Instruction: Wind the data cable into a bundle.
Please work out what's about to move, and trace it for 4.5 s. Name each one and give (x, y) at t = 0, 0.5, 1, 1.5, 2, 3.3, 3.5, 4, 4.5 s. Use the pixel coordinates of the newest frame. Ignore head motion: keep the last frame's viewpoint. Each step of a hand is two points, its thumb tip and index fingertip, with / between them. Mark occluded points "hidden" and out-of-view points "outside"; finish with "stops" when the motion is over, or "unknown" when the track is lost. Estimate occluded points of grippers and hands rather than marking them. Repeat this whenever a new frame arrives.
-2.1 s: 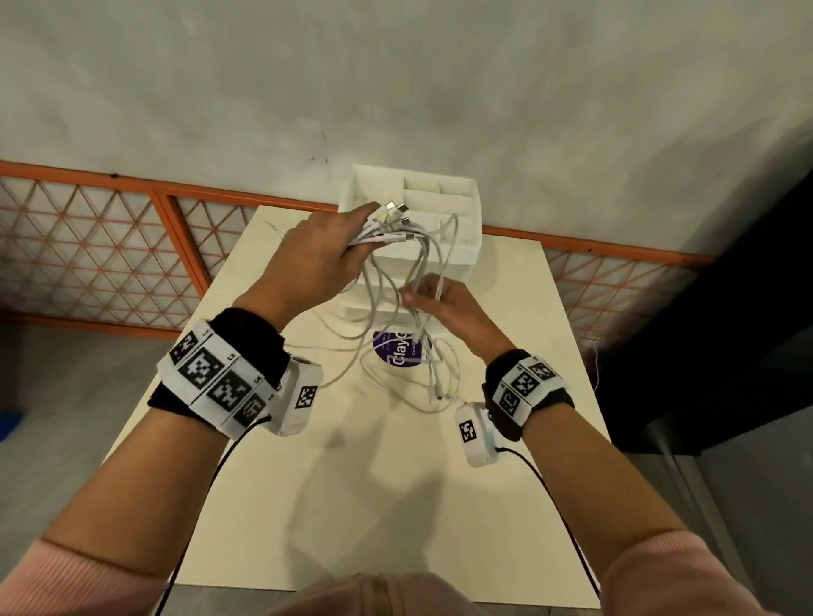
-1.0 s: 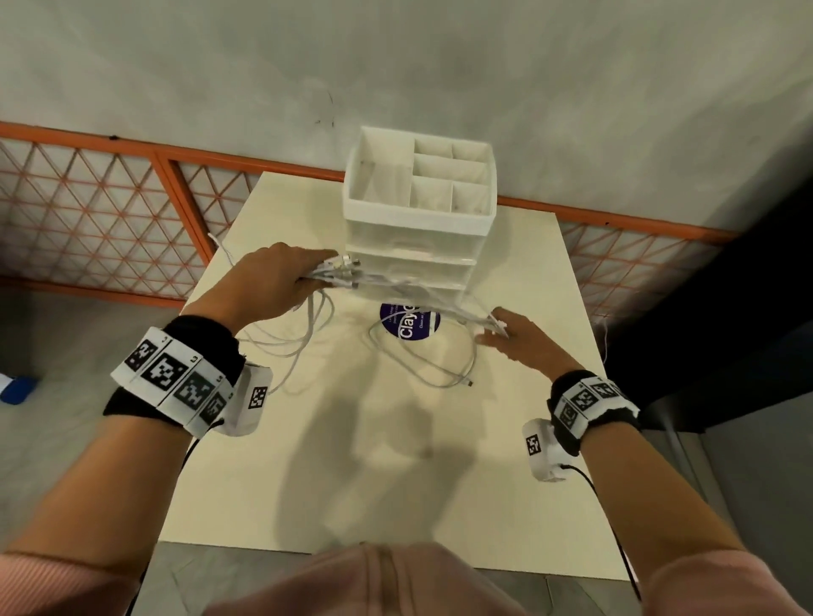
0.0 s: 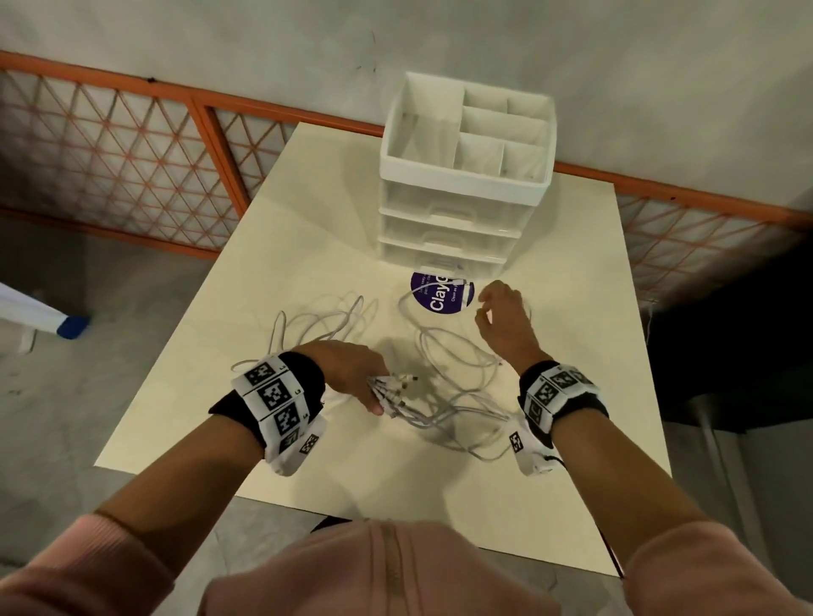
bunch of white data cables: (426, 400) (424, 394) (377, 386) (382, 410) (379, 417) (388, 423) (390, 420) (387, 408) (381, 402)
left hand: (384, 414)/(384, 402) (391, 413)/(386, 386) (420, 243)/(416, 265) (399, 225)/(413, 260) (272, 142)/(288, 186) (335, 236)/(319, 254) (348, 265)/(333, 272) (392, 245)/(389, 277) (393, 227)/(410, 245)
right hand: (488, 316)/(485, 301) (490, 308)/(484, 306) (418, 268)/(436, 246) (425, 246)/(425, 234) (523, 333)/(555, 367) (529, 270)/(559, 319) (533, 309)/(564, 339) (437, 274)/(436, 275) (401, 229)/(408, 215)

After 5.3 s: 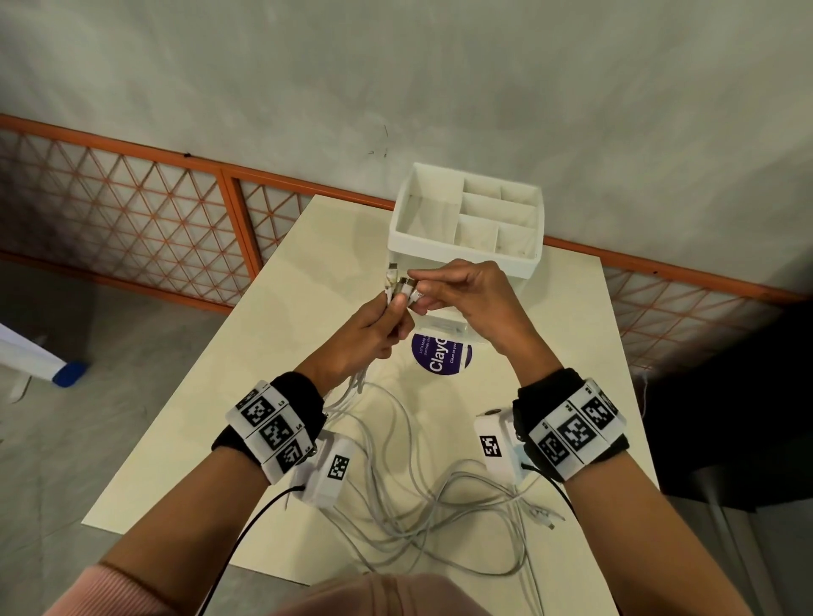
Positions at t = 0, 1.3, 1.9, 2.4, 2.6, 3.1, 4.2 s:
bunch of white data cables: (387, 457) (391, 445) (387, 424) (410, 381) (453, 384) (472, 302) (373, 374)
left hand: (407, 291)/(421, 312) (416, 303)/(411, 314) (409, 269)/(409, 286) (354, 238)/(336, 259) (412, 343)/(399, 336) (322, 234)/(327, 250) (393, 259)/(361, 294)
right hand: (421, 287)/(413, 267) (410, 285)/(409, 275) (377, 360)/(369, 334) (428, 345)/(440, 352) (433, 320)/(447, 320) (478, 336)/(499, 339) (359, 381)/(354, 350)

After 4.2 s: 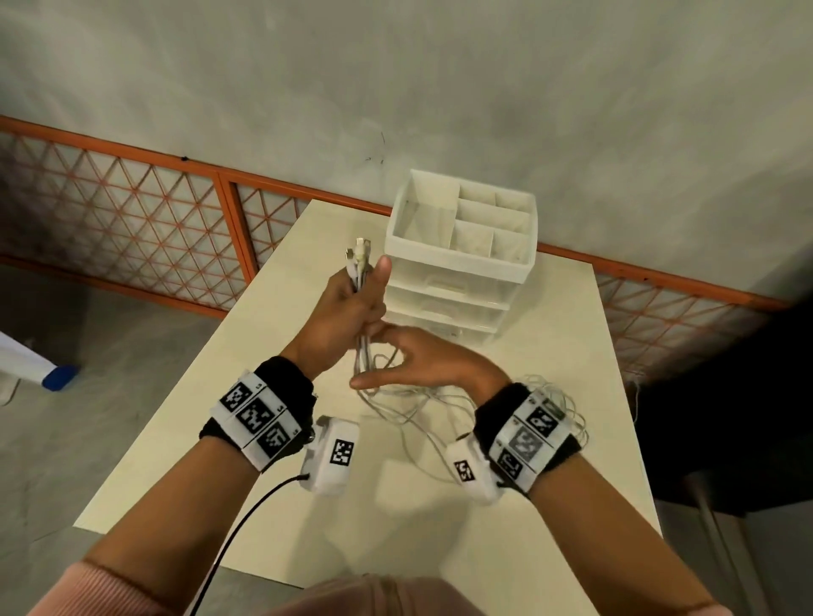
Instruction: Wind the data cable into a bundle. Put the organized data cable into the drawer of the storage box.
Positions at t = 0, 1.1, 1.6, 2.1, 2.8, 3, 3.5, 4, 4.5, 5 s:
bunch of white data cables: (371, 375) (433, 341) (427, 342) (415, 317) (383, 332) (388, 338) (415, 310) (415, 310) (450, 335) (448, 315)
left hand: (391, 262)/(360, 295) (394, 265)/(384, 310) (423, 295)/(422, 310) (402, 265)/(405, 288) (370, 254)/(372, 283) (371, 254)/(364, 284) (428, 275)/(440, 305) (431, 281)/(426, 313) (438, 290)/(459, 365) (444, 294)/(434, 327)
right hand: (357, 381)/(352, 351) (432, 283)/(449, 334) (430, 292)/(416, 299) (424, 277)/(396, 319) (409, 350)/(385, 362) (438, 351)/(429, 372) (422, 314)/(441, 297) (429, 310)/(457, 295) (446, 278)/(463, 258) (495, 255)/(466, 278)

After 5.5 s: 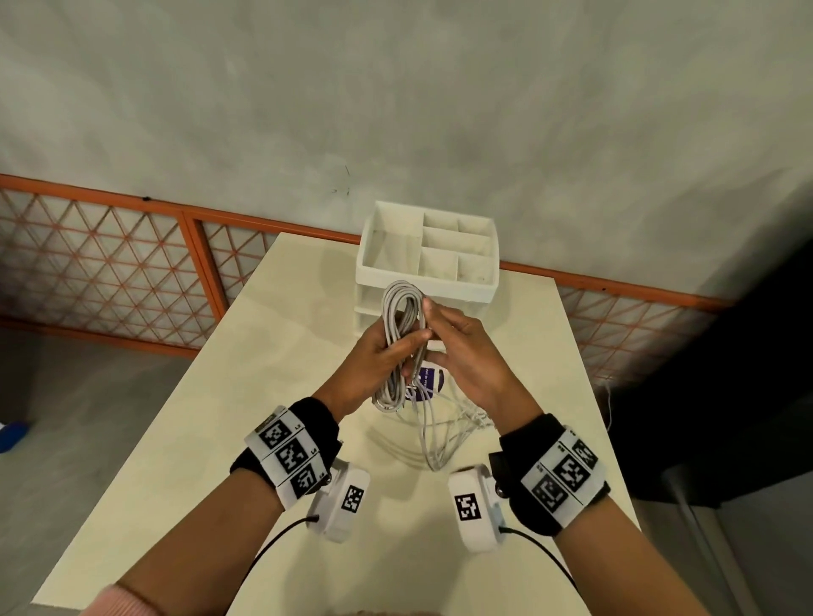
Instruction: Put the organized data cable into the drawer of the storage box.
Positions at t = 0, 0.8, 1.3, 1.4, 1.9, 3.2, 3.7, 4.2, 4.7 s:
bunch of white data cables: (404, 349) (360, 327) (342, 357) (352, 361) (397, 343) (410, 361) (401, 359) (393, 359) (407, 356)
left hand: (427, 332)/(421, 348) (350, 291)/(365, 315) (327, 286)/(327, 305) (351, 291)/(348, 313) (414, 314)/(433, 339) (418, 351)/(409, 384) (426, 341)/(438, 348) (414, 333)/(426, 348) (426, 337)/(429, 359)
right hand: (423, 299)/(396, 311) (384, 356)/(369, 332) (421, 397)/(400, 372) (428, 382)/(413, 366) (403, 338)/(428, 310) (444, 299)/(450, 327) (421, 341)/(408, 325) (421, 342)/(402, 341) (382, 394)/(376, 376)

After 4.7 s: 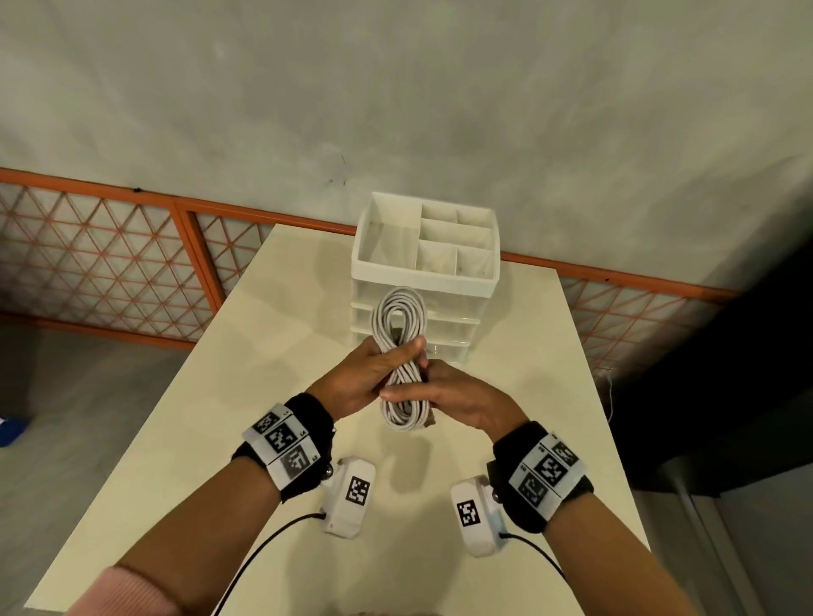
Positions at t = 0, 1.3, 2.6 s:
bunch of white data cables: (403, 356) (413, 381) (409, 338)
clear plastic drawer: (432, 352) (432, 352) (403, 351)
left hand: (423, 336)/(426, 359) (403, 330)/(405, 346) (373, 353)/(408, 364)
right hand: (377, 395)/(371, 376) (408, 403)/(412, 385) (417, 358)/(418, 350)

